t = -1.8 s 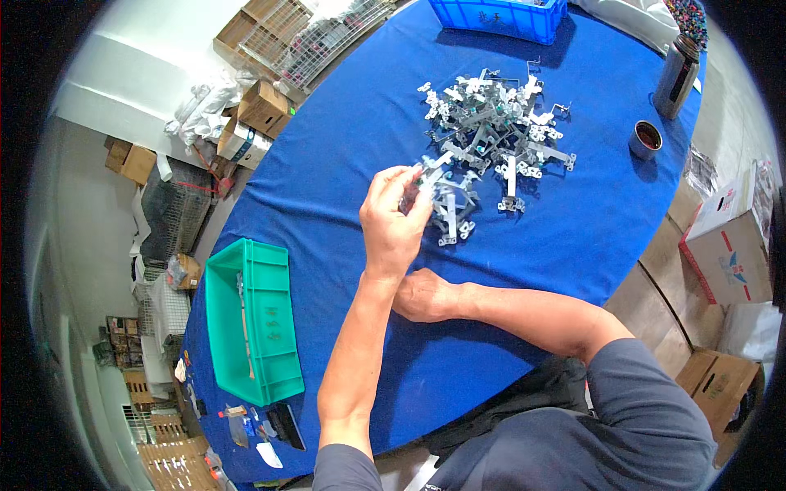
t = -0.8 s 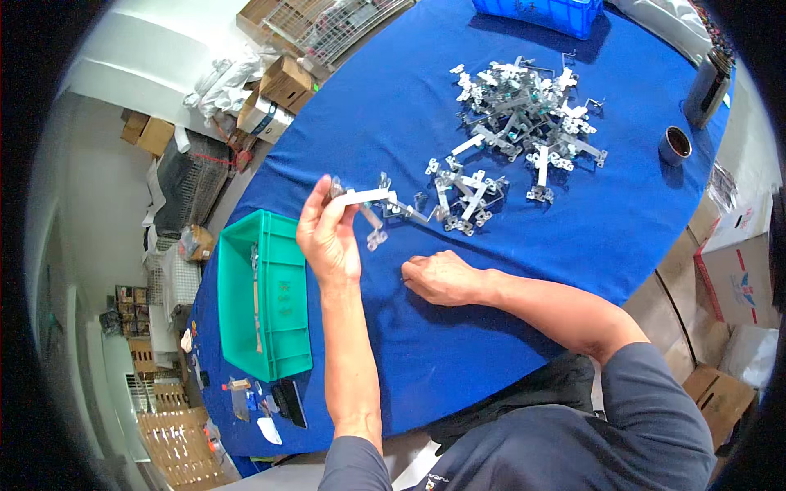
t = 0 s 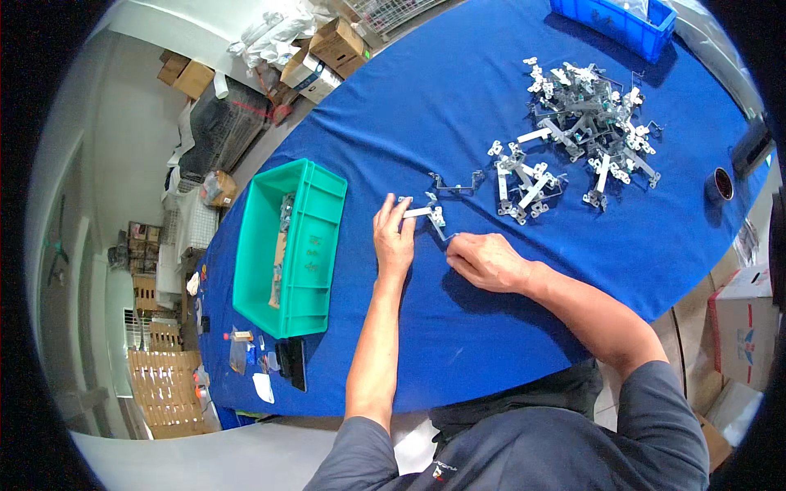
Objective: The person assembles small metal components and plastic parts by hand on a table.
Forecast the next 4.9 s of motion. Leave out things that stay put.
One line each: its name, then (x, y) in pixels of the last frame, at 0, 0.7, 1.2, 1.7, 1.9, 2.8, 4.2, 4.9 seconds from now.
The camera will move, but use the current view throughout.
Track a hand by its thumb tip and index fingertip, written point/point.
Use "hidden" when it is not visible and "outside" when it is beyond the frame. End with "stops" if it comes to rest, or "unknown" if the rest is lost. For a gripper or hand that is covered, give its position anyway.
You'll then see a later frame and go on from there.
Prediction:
silver metal bracket: (418, 212) (400, 210) (447, 191) (435, 195) (430, 196) (441, 238) (445, 245) (455, 253)
silver metal bracket: (438, 225) (468, 221) (468, 221) (453, 199) (451, 189) stops
left hand: (412, 217)/(406, 197) (403, 216)/(410, 216) (447, 194)/(446, 198) (433, 194)/(444, 193) (429, 195)/(440, 192) (432, 237)/(441, 231) (444, 245)/(439, 238) (453, 255)/(445, 245)
right hand: (452, 262)/(455, 256) (454, 268)/(460, 262) (452, 287)/(457, 280) (460, 237)/(464, 238) (465, 225)/(469, 225) (467, 237)/(467, 239) (470, 238)/(468, 239) (467, 243)/(460, 244)

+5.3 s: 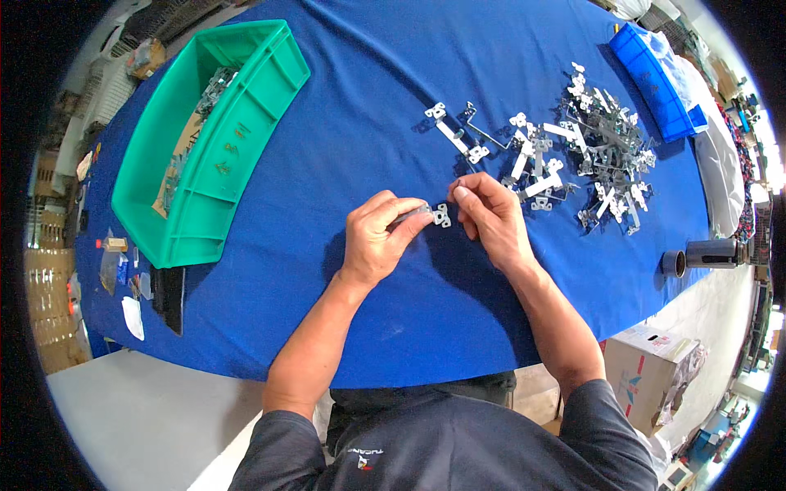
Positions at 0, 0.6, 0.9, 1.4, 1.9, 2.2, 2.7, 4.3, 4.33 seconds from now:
left hand: (430, 219)/(425, 206) (425, 211)/(419, 199) (429, 222)/(425, 208) (423, 212)/(417, 200) (431, 219)/(423, 207) (418, 207)/(413, 196) (419, 204)/(413, 194) (424, 211)/(416, 199) (424, 212)/(417, 199)
right hand: (459, 188)/(450, 190) (448, 202)/(435, 199) (449, 197)/(440, 197) (443, 213)/(436, 211) (459, 190)/(450, 195) (443, 209)/(436, 210) stops

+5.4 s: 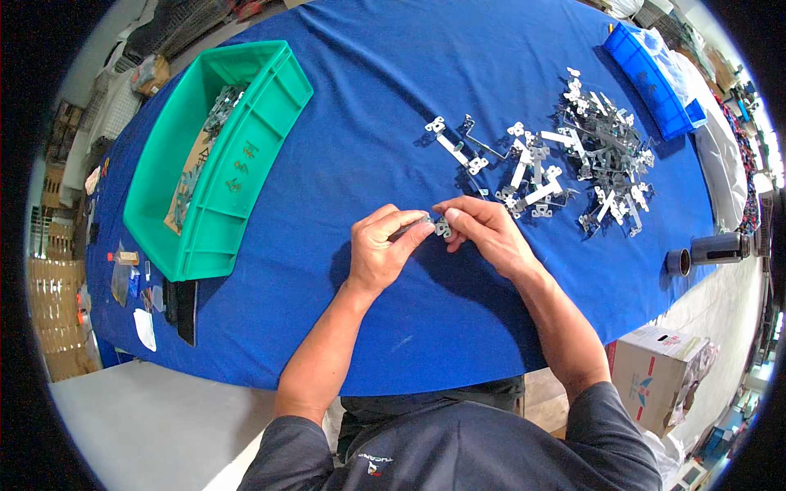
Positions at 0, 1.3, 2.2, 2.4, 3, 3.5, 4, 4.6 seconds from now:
silver metal bracket: (431, 223) (438, 228) (419, 208) (424, 212) (419, 205) (428, 217) (419, 205) (429, 215)
left hand: (431, 227)/(423, 214) (432, 230)/(427, 218) (413, 213)/(413, 203) (418, 217)/(418, 205) (412, 211)/(411, 200) (423, 219)/(423, 209) (413, 210)/(412, 200) (424, 219)/(424, 208)

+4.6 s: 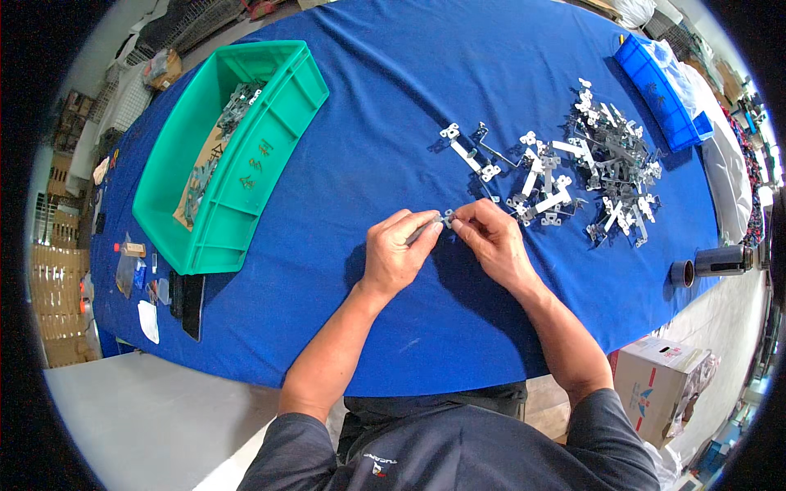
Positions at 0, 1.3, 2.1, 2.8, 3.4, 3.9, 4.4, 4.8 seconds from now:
small thin metal blade: hidden hidden hidden (450, 223) (467, 206) (450, 220) stops
left hand: (435, 223)/(435, 212) (436, 224)/(434, 215) (431, 218)/(429, 209) (424, 215)/(424, 205) (429, 223)/(428, 212) (421, 215)/(421, 203) (421, 216)/(420, 207) (426, 217)/(425, 209)

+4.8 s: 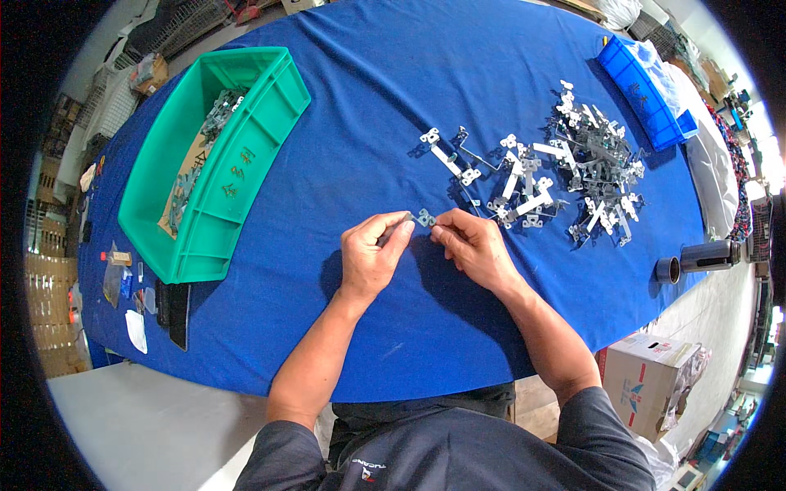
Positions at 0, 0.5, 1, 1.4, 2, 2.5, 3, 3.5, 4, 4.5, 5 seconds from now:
small thin metal blade: (437, 221) (441, 216) (446, 211) (434, 222) (450, 207) (444, 212) (439, 217) (434, 222) stops
right hand: (435, 230)/(434, 231) (435, 229)/(436, 226) (447, 216)/(445, 220) (436, 230)/(435, 230) (448, 217)/(445, 219) (436, 229)/(434, 228) (438, 231)/(440, 224) (439, 228)/(434, 229) stops

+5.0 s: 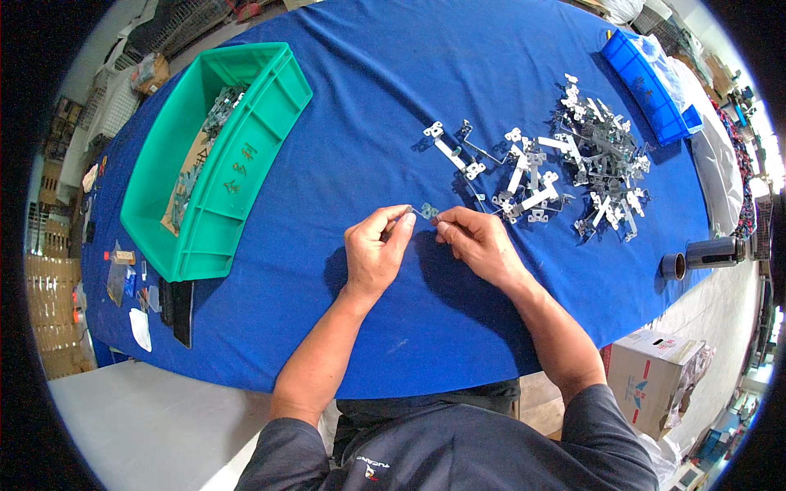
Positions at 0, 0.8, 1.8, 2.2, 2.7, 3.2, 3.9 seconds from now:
silver metal bracket: (416, 212) (423, 215) (397, 212) (412, 213) (401, 207) (404, 212) (418, 222)
left hand: (410, 216)/(407, 208) (419, 221)/(419, 209) (400, 214)/(406, 196) (405, 214)/(408, 193) (398, 212)/(396, 193) (399, 216)/(397, 197) (414, 232)/(413, 215)
right hand: (441, 225)/(435, 225) (454, 212)/(454, 205) (432, 235)/(429, 232) (433, 233)/(432, 227) (437, 223)/(433, 218) (435, 225)/(432, 221) (441, 216)/(433, 218)

